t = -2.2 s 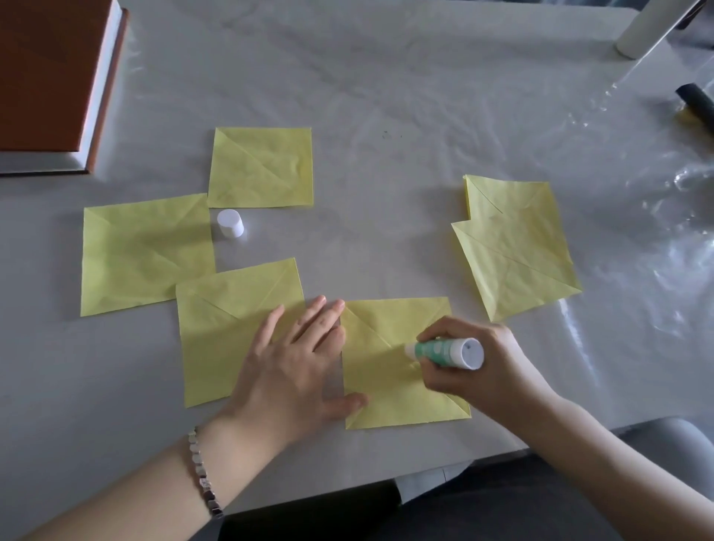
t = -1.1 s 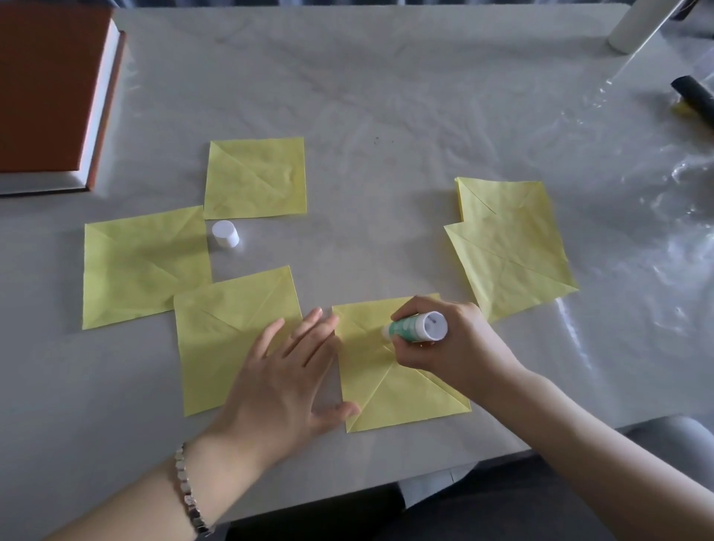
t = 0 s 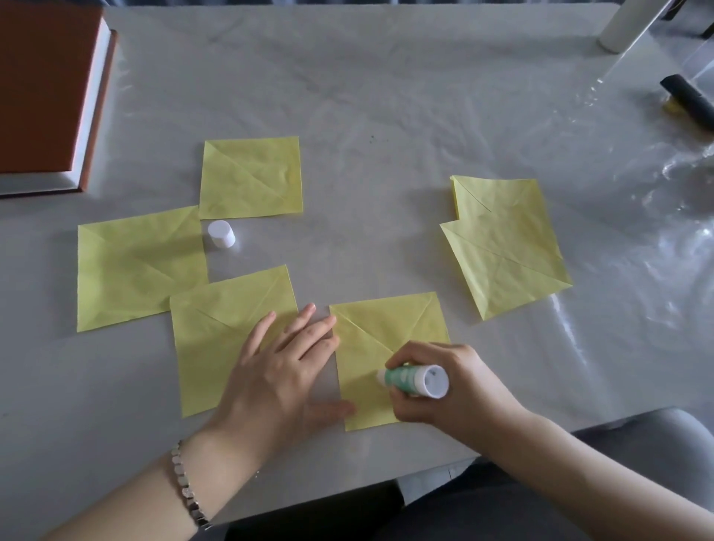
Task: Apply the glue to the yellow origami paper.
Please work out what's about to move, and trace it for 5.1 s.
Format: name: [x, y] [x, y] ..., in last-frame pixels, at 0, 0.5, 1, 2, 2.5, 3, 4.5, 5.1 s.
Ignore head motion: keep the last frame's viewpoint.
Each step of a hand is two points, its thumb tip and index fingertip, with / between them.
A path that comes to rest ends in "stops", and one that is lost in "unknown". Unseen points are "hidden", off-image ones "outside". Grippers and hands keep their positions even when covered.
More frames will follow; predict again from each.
green and white glue stick: [414, 379] [392, 337] [387, 341] [377, 369] [363, 346] [380, 412] [484, 350] [474, 339]
yellow origami paper: [392, 357] [392, 357] [392, 357] [392, 357] [392, 357] [392, 357] [398, 358] [409, 349]
left hand: [355, 400]/[331, 352] [353, 409]/[333, 351] [353, 412]/[333, 351] [353, 412]/[335, 347] [352, 420]/[338, 352] [368, 406]/[334, 349] [342, 338]/[335, 339] [371, 295]/[363, 283]
right hand: [389, 398]/[390, 378] [368, 353]/[372, 336] [365, 359]/[364, 342] [354, 387]/[358, 369] [342, 363]/[345, 346] [358, 429]/[360, 413] [450, 352]/[455, 341] [438, 343]/[446, 332]

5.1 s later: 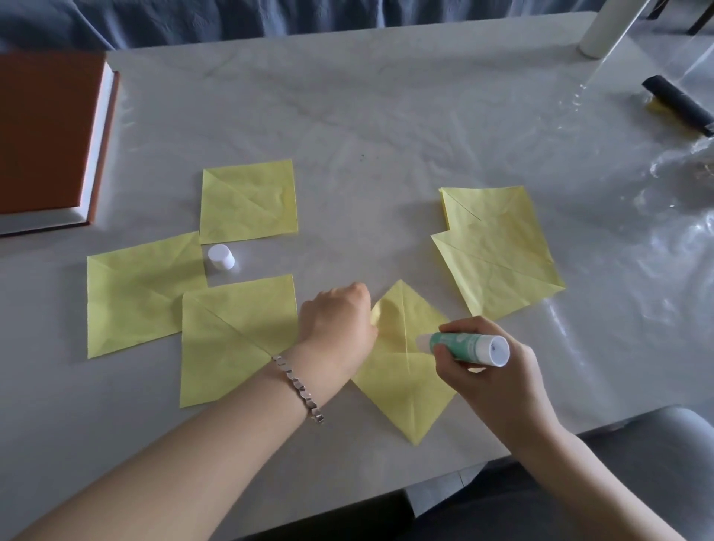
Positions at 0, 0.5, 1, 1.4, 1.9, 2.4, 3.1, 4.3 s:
green and white glue stick: [466, 347] [457, 341] [406, 337] [428, 332] [440, 377] [423, 343] [430, 382] [448, 394]
yellow origami paper: [406, 359] [361, 387] [372, 389] [372, 389] [372, 389] [372, 389] [366, 396] [363, 351]
left hand: [367, 308]/[359, 297] [327, 374]/[314, 324] [387, 415]/[371, 315] [393, 436]/[365, 323] [393, 390]/[379, 313] [377, 402]/[359, 350] [353, 336]/[359, 327] [393, 415]/[365, 343]
right hand: [432, 352]/[438, 341] [424, 350]/[429, 335] [377, 343]/[387, 338] [399, 336]/[409, 333] [409, 392]/[413, 378] [399, 362]/[396, 347] [409, 402]/[401, 371] [428, 410]/[417, 384]

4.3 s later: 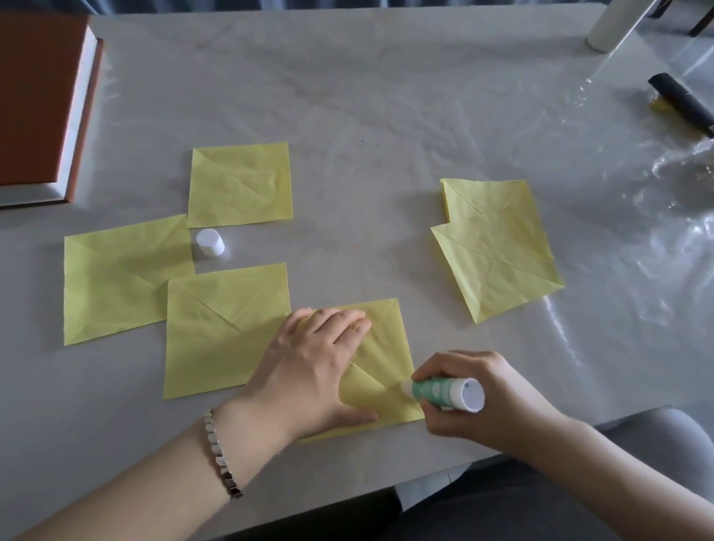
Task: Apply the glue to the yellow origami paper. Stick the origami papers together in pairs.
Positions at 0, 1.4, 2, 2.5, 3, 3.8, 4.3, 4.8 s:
green and white glue stick: [445, 392] [354, 139] [351, 164] stops
yellow origami paper: [496, 261] [513, 248] [512, 249] [433, 238] [381, 346] [359, 365] stops
left hand: [387, 412]/[359, 337] [372, 144]/[356, 138] [361, 167]/[345, 158] [413, 172]/[402, 215] [344, 332]/[352, 331] [315, 365]/[295, 317] [306, 363]/[289, 329] [305, 362]/[290, 331]
right hand: [424, 408]/[413, 380] [436, 244]/[445, 215] [470, 274]/[471, 286] [469, 258]/[454, 238] [406, 309]/[409, 288] [387, 349]/[384, 355] stops

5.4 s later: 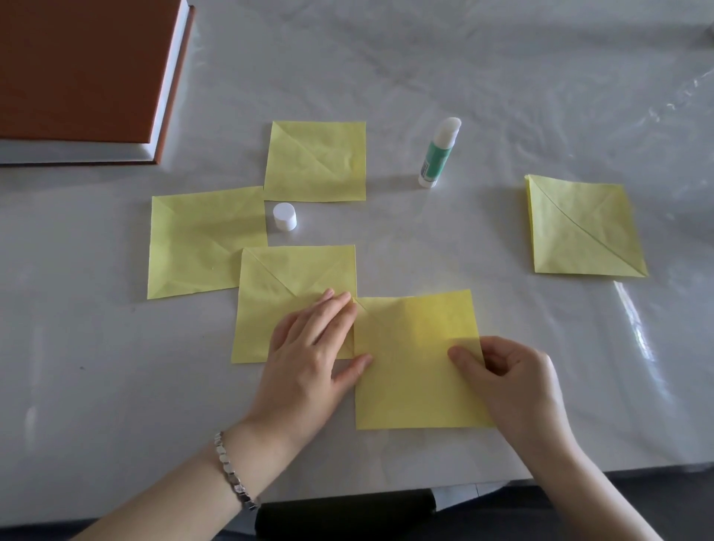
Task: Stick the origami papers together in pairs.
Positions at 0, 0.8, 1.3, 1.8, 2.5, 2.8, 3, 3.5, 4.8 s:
yellow origami paper: [418, 360] [416, 361] [416, 361] [420, 361] [420, 358] [421, 357] [420, 358] [413, 355] [441, 368]
left hand: [368, 348]/[353, 309] [356, 350]/[375, 336] [395, 349]/[384, 339] [398, 353]/[405, 312] [418, 351]/[403, 309] [418, 349]/[405, 308] [414, 357]/[405, 308] [418, 351]/[394, 305] [424, 317]/[409, 285]
right hand: [448, 347]/[448, 354] [446, 350]/[450, 348] [445, 356]/[452, 333] [447, 358]/[452, 339] [458, 351]/[460, 334] [458, 351]/[460, 333] [457, 350]/[458, 336] [429, 342]/[417, 310] [475, 367]/[466, 332]

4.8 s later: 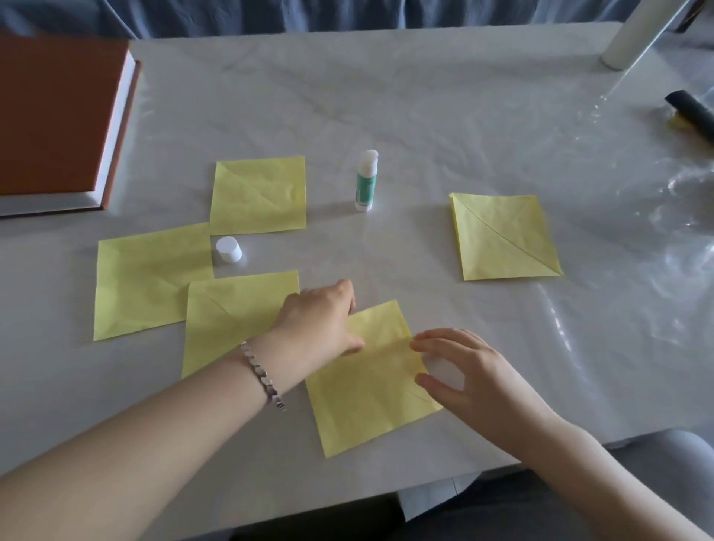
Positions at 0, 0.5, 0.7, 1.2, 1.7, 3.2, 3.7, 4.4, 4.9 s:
yellow origami paper: [368, 377] [358, 371] [358, 381] [367, 377] [367, 377] [367, 377] [367, 377] [395, 382] [442, 287]
yellow origami paper: [503, 236] [503, 236] [503, 236] [503, 236] [503, 236] [503, 236] [503, 236] [503, 236] [522, 223]
left hand: [366, 331]/[351, 303] [341, 369]/[326, 335] [317, 368]/[314, 326] [339, 350]/[340, 322] [366, 355]/[355, 323] [362, 363]/[355, 317] [375, 368]/[352, 324] [385, 322]/[371, 309] [377, 271]/[381, 275]
right hand: [411, 373]/[402, 342] [374, 360]/[370, 320] [354, 365]/[349, 328] [360, 361]/[368, 321] [411, 350]/[423, 313] [376, 365]/[377, 326] [421, 378]/[432, 334] [511, 249]/[553, 224] [563, 232]/[571, 226]

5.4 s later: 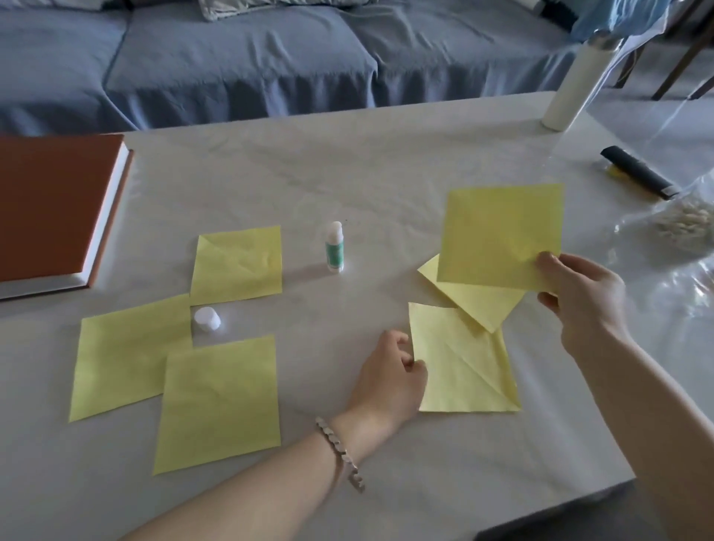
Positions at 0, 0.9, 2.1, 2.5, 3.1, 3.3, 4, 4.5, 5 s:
yellow origami paper: [462, 359] [445, 363] stops
yellow origami paper: [219, 402] [216, 423] [246, 461] [275, 487] [307, 505] [307, 505] hidden hidden hidden
yellow origami paper: [501, 236] [259, 380] [302, 402] [312, 399] [318, 421] [313, 428] [306, 441] stops
left hand: [417, 351]/[410, 332] [179, 416]/[177, 377] [229, 406]/[213, 403] [239, 426]/[242, 430] [258, 432]/[250, 414] [242, 450]/[248, 416] [260, 462]/[262, 405] [270, 465]/[269, 415] [268, 465]/[268, 416]
right hand: [538, 253]/[535, 253] [323, 367]/[319, 376] [364, 395]/[361, 398] [370, 397]/[368, 398] [379, 417]/[374, 415] [373, 426]/[366, 423] [364, 441]/[357, 437] [362, 439]/[355, 436] [361, 440]/[352, 434]

